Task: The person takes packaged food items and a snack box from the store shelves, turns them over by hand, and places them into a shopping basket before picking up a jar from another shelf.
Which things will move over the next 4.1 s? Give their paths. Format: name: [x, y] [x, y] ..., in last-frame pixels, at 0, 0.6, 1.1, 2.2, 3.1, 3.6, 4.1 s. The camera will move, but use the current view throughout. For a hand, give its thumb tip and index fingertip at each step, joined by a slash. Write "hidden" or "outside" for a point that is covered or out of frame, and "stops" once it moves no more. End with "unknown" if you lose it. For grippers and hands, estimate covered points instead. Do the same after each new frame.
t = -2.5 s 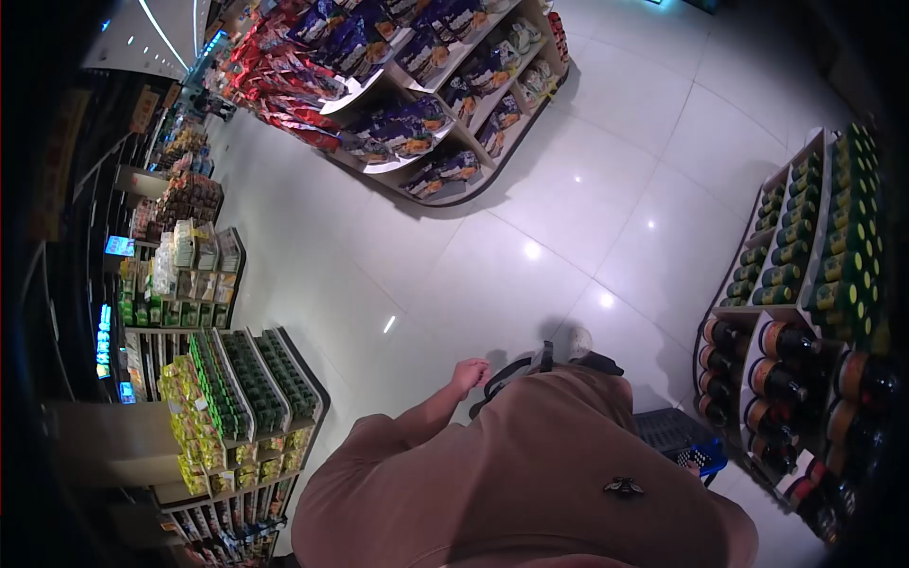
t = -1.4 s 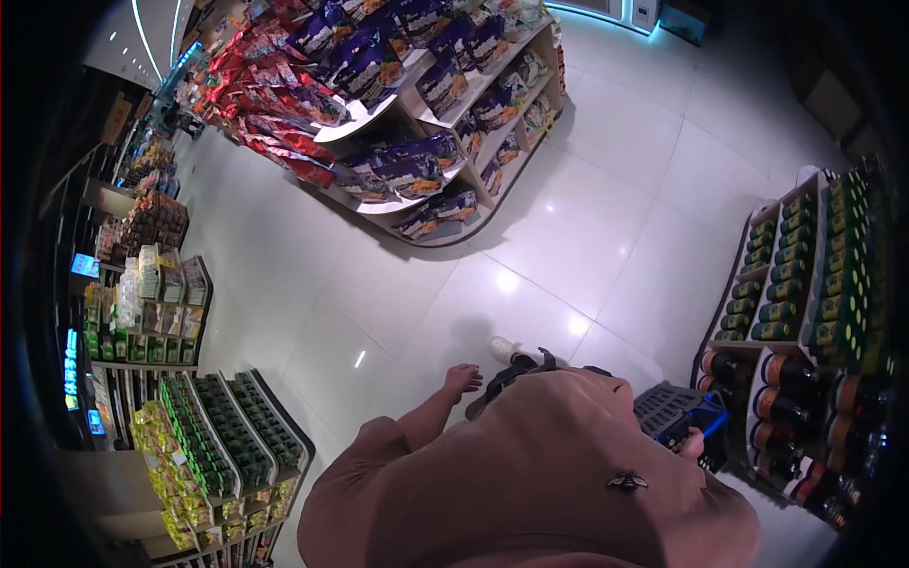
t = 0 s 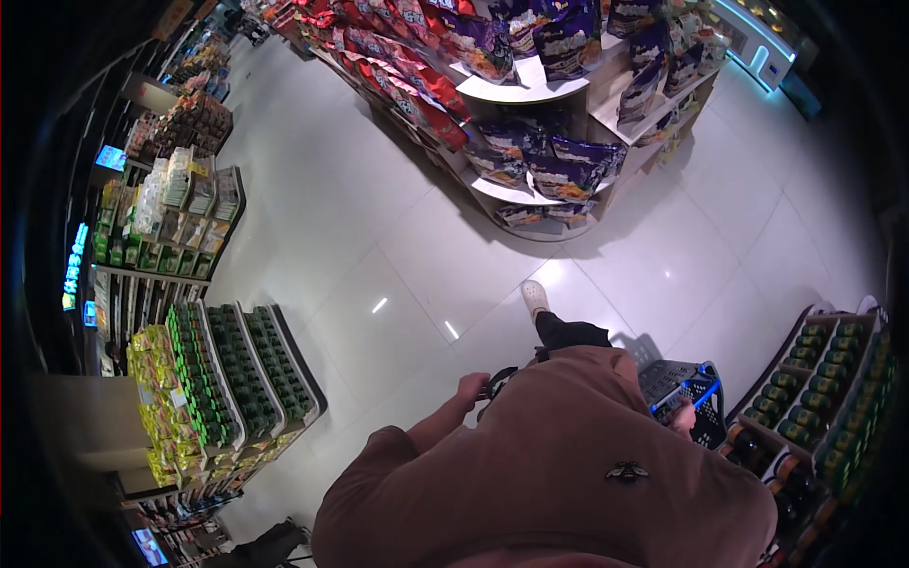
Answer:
dark shopping basket with blue handle: [682, 398] [662, 355] [636, 327] [536, 301] [497, 293] stops
left hand: [489, 375]/[491, 378] [452, 294]/[456, 297] [436, 252]/[442, 253] [335, 269]/[339, 272] [343, 227]/[347, 230] [350, 187]/[357, 187] [359, 169]/[366, 170]
right hand: [683, 398]/[678, 399] [659, 357]/[656, 366] [627, 335]/[620, 342] [529, 309]/[533, 314] [462, 214]/[475, 217] [405, 106]/[419, 89] [411, 102]/[414, 96]

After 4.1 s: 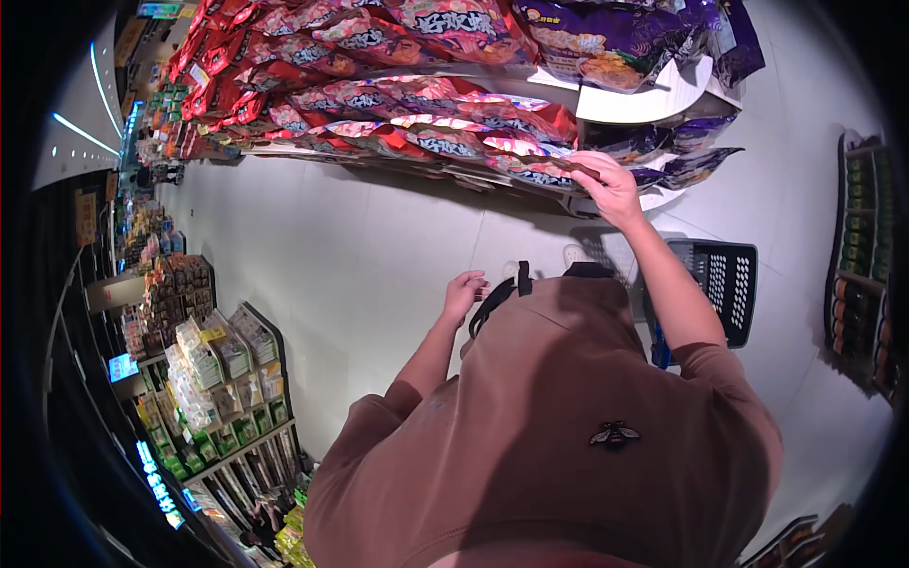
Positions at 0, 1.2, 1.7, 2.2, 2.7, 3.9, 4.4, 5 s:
pink and blue noodle bag: [543, 169] [553, 273] [580, 277] [613, 265] [653, 290] [628, 276] [612, 263] [598, 258]
left hand: [478, 279]/[482, 272] [473, 249]/[511, 268] [442, 306]/[513, 294] [503, 333]/[561, 304] [572, 370]/[622, 334] [537, 361]/[594, 314] [502, 339]/[562, 304] [487, 349]/[540, 296]
right hand: [576, 174]/[573, 162] [545, 293]/[544, 271] [638, 282]/[629, 272] [721, 325]/[696, 292] [707, 391]/[701, 355] [685, 377]/[672, 339] [656, 337]/[642, 305] [582, 317]/[623, 300]

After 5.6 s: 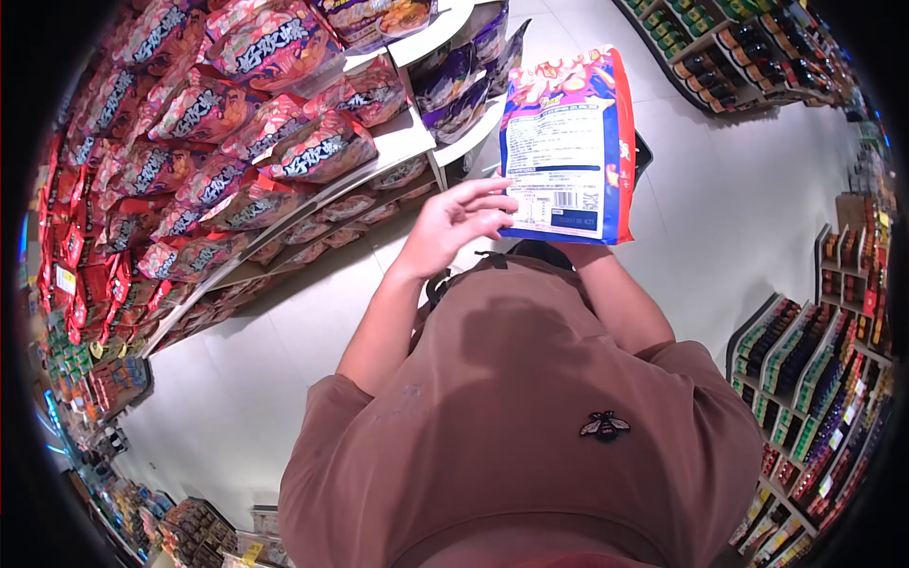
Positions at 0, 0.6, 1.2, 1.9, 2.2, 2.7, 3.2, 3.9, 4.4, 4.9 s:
pink and blue noodle bag: [567, 149] [586, 157] [575, 162] [552, 172] [541, 175] [544, 172] [540, 170] [513, 173] [497, 176] [473, 186]
left hand: [497, 217]/[506, 182] [565, 201]/[562, 172] [540, 171]/[543, 152] [537, 179]/[509, 145] [510, 163]/[490, 150] [511, 192]/[489, 145] [500, 208]/[477, 152] [469, 243]/[473, 182] [460, 261]/[451, 184] [440, 271]/[442, 203]
right hand: [576, 161]/[526, 151] [622, 166]/[573, 160] [640, 160]/[595, 157] [600, 211]/[588, 176] [599, 202]/[576, 177] [605, 191]/[574, 177] [602, 187]/[570, 174] [579, 189]/[547, 176] [566, 195]/[533, 176] [542, 198]/[514, 186]

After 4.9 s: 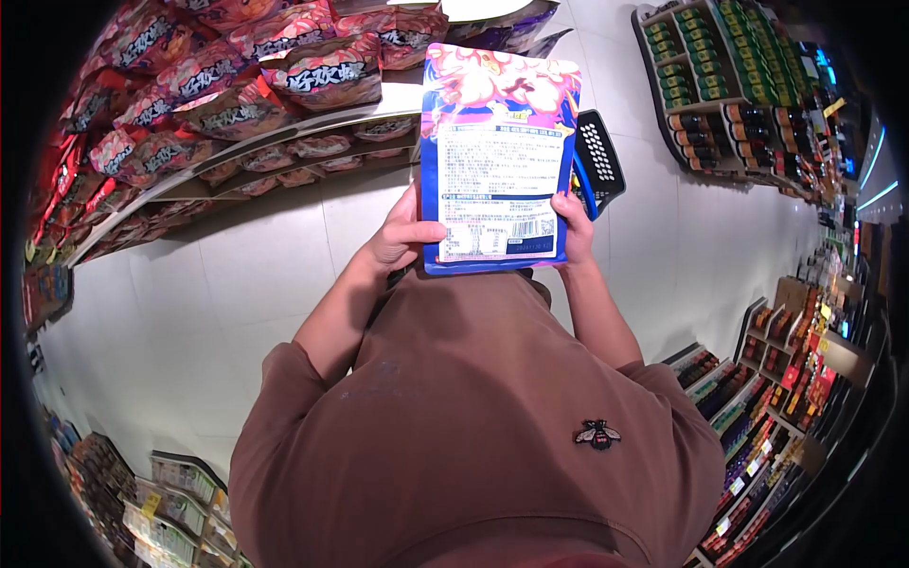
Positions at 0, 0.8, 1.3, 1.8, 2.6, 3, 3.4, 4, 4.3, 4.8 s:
dark shopping basket with blue handle: [598, 162] [598, 162] [598, 162] [636, 135] [603, 133] [595, 133] [583, 136] [598, 127] [618, 114] [581, 171]
pink and blue noodle bag: [497, 160] [520, 140] [647, 163] [666, 165] [586, 142] [563, 141] [534, 155] stops
left hand: [446, 234]/[456, 166] [518, 188]/[517, 137] [647, 174]/[644, 139] [617, 160]/[625, 147] [597, 161]/[599, 158] [595, 162]/[598, 158] [592, 158]/[597, 155] [595, 158]/[602, 154] [593, 134]/[596, 122] [381, 317]/[384, 318]
right hand: [558, 194]/[528, 174] [663, 117]/[679, 88] [706, 146]/[706, 151] [691, 156]/[694, 167] [612, 139]/[612, 143] [583, 132]/[585, 140] [548, 144]/[549, 151] [548, 153]/[548, 158] [568, 165]/[565, 172] [564, 179]/[571, 188]

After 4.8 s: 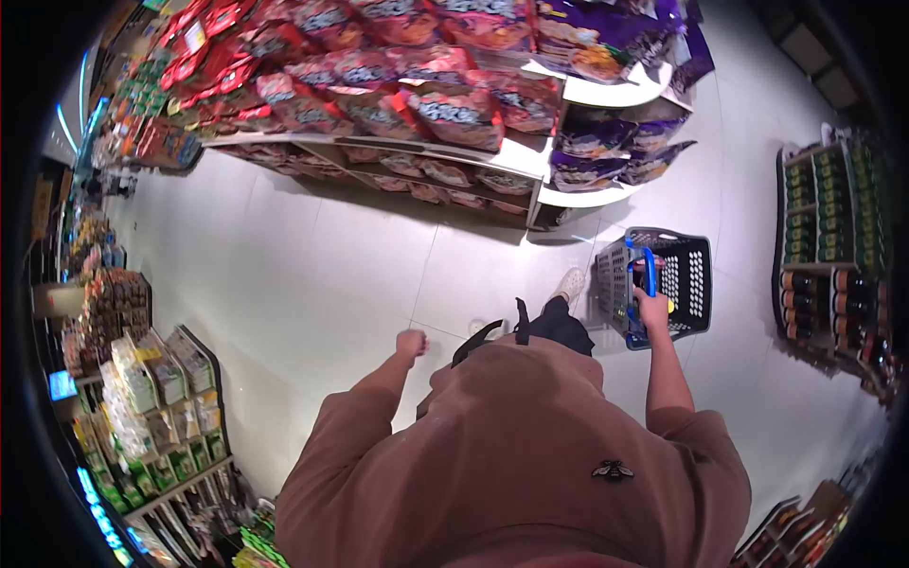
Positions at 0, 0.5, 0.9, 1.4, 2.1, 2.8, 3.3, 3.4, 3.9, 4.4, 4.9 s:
dark shopping basket with blue handle: [655, 285] [613, 305] [566, 308] [540, 282] [464, 255] [404, 259] [333, 262] [322, 261] [295, 247] [270, 228] [254, 223]
left hand: [423, 335]/[426, 338] [407, 404]/[409, 405] [376, 369]/[381, 368] [323, 321]/[329, 322] [289, 274]/[296, 276] [263, 284]/[269, 286] [237, 293]/[243, 294] [236, 296]/[242, 297] [222, 270]/[228, 271] [206, 235]/[210, 237] [199, 219]/[204, 220]
right hand: [638, 289]/[641, 301] [623, 294]/[623, 302] [574, 302]/[574, 309] [514, 296]/[518, 304] [440, 282]/[442, 290] [402, 283]/[405, 288] [341, 274]/[349, 279] [330, 270]/[336, 275] [301, 255]/[303, 260] [266, 244]/[269, 247] [244, 239]/[247, 242]

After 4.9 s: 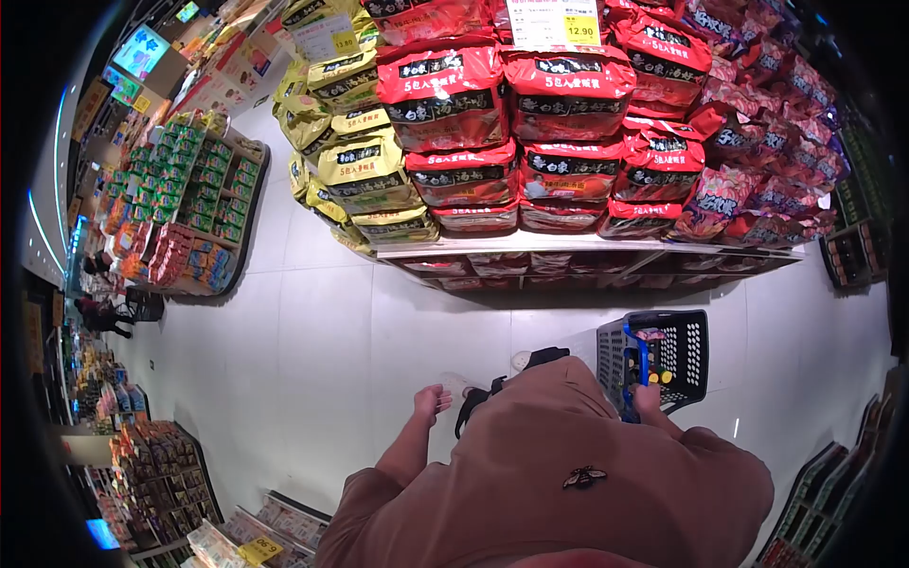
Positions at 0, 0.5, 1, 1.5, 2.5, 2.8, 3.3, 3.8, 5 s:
dark shopping basket with blue handle: [653, 362] [604, 373] [562, 379] [547, 377] [475, 267] stops
red instant noodle multipack: [432, 17] [432, 17] [432, 17] [432, 17] outside outside [377, 23] [277, 115] [456, 375]
left hand: [439, 387]/[443, 385] [384, 379]/[389, 379] [359, 390]/[363, 391] [354, 377]/[360, 378] [348, 352]/[355, 353] [348, 351]/[353, 354] unknown
right hand: [634, 389]/[636, 391] [584, 386]/[584, 389] [539, 375]/[537, 378] [527, 359]/[538, 362] outside outside unknown

